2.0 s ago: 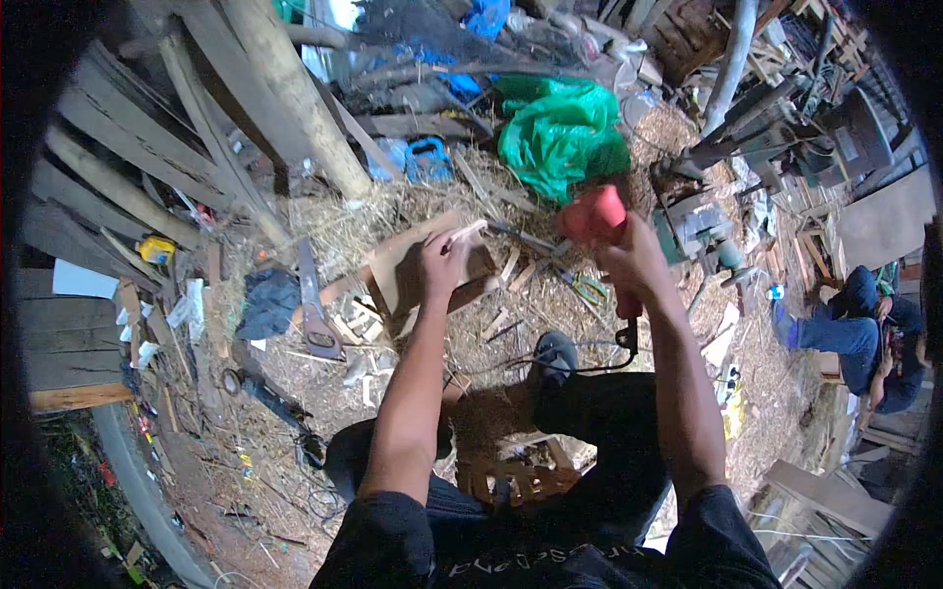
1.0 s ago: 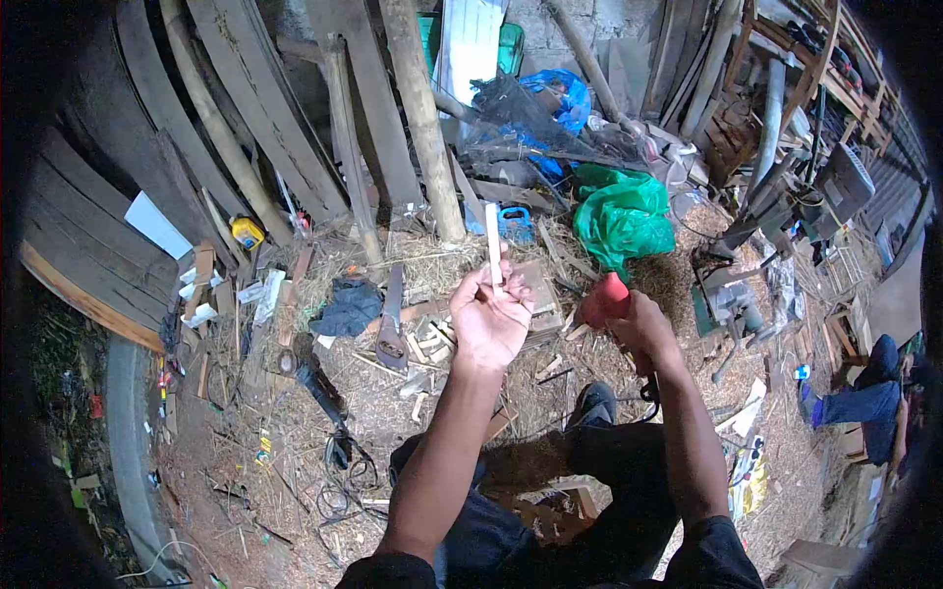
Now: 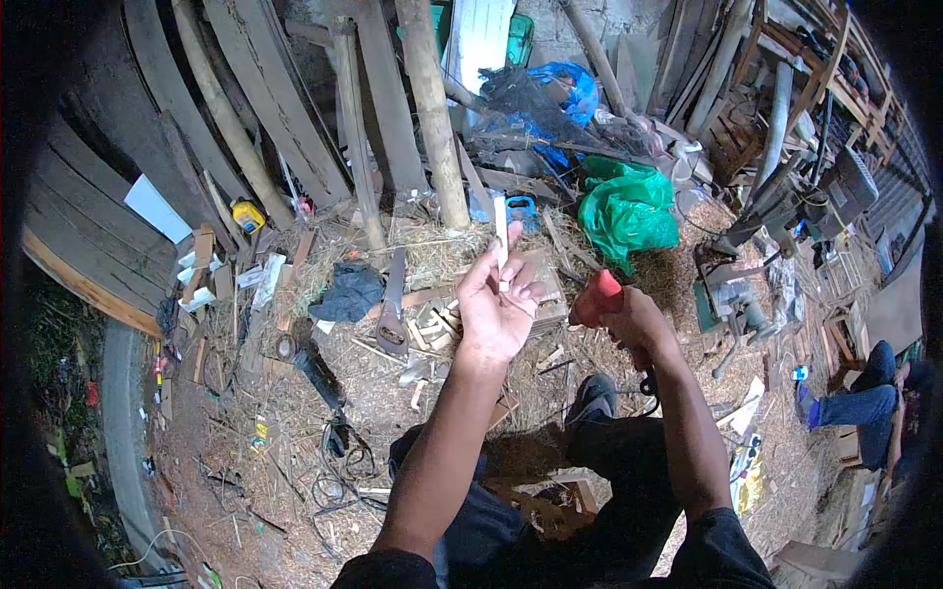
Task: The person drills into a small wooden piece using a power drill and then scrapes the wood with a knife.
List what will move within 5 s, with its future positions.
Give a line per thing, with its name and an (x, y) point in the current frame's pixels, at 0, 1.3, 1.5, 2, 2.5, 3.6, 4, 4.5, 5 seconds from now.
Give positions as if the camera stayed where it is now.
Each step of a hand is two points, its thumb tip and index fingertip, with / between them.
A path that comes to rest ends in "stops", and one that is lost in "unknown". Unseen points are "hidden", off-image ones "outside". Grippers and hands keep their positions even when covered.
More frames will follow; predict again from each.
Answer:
red corded power drill: (601, 297) (602, 300) (601, 299) (608, 291) (613, 285) (624, 266) (629, 258) (645, 263) (650, 250)
small pale wooden piece: (501, 234) (490, 239) (492, 236) (490, 225) (485, 232) (480, 235) (501, 261) (534, 266) (533, 264)
left hand: (491, 243)/(516, 229) (480, 246)/(502, 231) (483, 244)/(503, 226) (511, 243)/(502, 226) (493, 239)/(500, 234) (483, 238)/(492, 237) (499, 279)/(495, 272) (529, 274)/(525, 267) (525, 281)/(524, 260)
right hand: (597, 315)/(601, 316) (603, 313)/(604, 321) (604, 314)/(608, 320) (610, 307)/(613, 300) (616, 305)/(622, 288) (635, 283)/(624, 287) (634, 287)/(638, 269) (646, 283)/(657, 271) (655, 273)/(660, 256)

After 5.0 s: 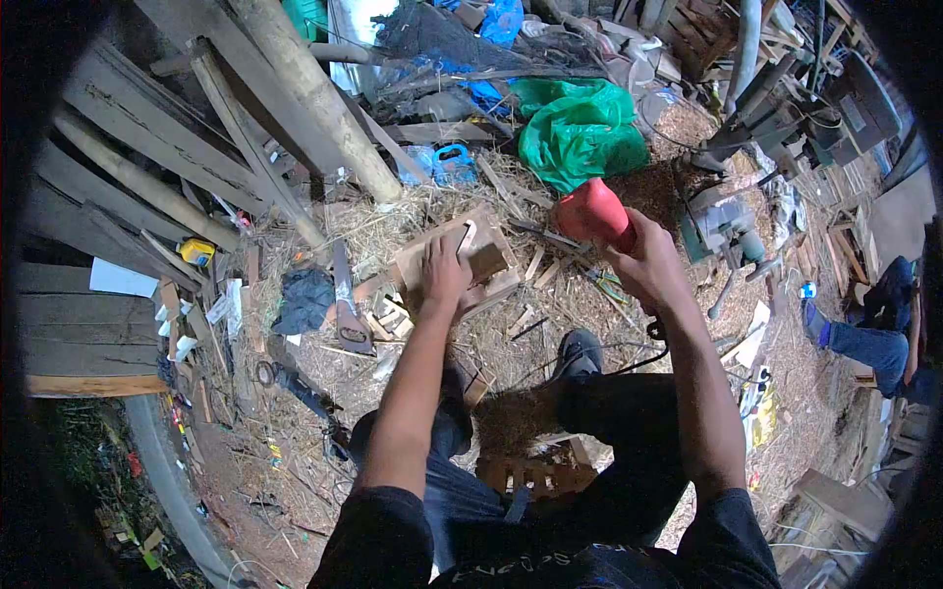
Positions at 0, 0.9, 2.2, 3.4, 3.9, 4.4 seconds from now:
red corded power drill: (595, 215) (600, 218) (518, 213) (518, 212) (506, 209) (504, 207)
left hand: (460, 260)/(452, 236) (466, 256)/(464, 241) (473, 247)/(474, 243) stops
right hand: (606, 248)/(612, 219) (608, 251)/(614, 221) (526, 234)/(536, 212) (522, 234)/(536, 206) (512, 232)/(527, 199) (513, 228)/(527, 198)

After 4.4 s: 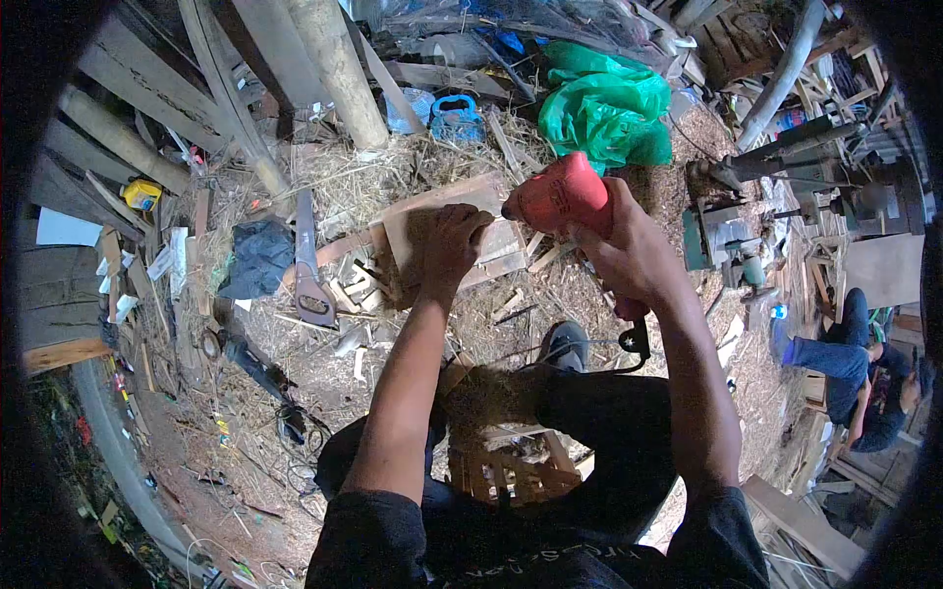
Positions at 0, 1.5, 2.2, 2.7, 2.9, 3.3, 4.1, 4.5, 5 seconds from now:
red corded power drill: (567, 197) (561, 188) (557, 185) (555, 186) (555, 185) (554, 186) stops
right hand: (578, 228)/(596, 193) (569, 220)/(592, 180) (564, 215)/(583, 174) stops

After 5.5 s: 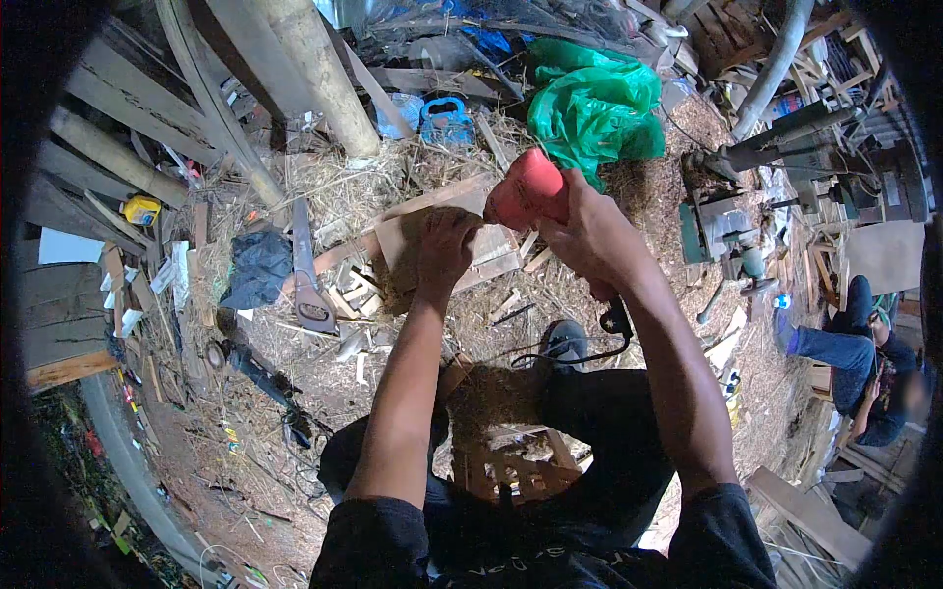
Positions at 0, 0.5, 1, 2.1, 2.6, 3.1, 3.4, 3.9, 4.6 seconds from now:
red corded power drill: (532, 191) (532, 193) (535, 191) (563, 195) stops
right hand: (541, 223)/(559, 175) (540, 222)/(556, 175) (546, 220)/(559, 189) (574, 226)/(583, 185) stops

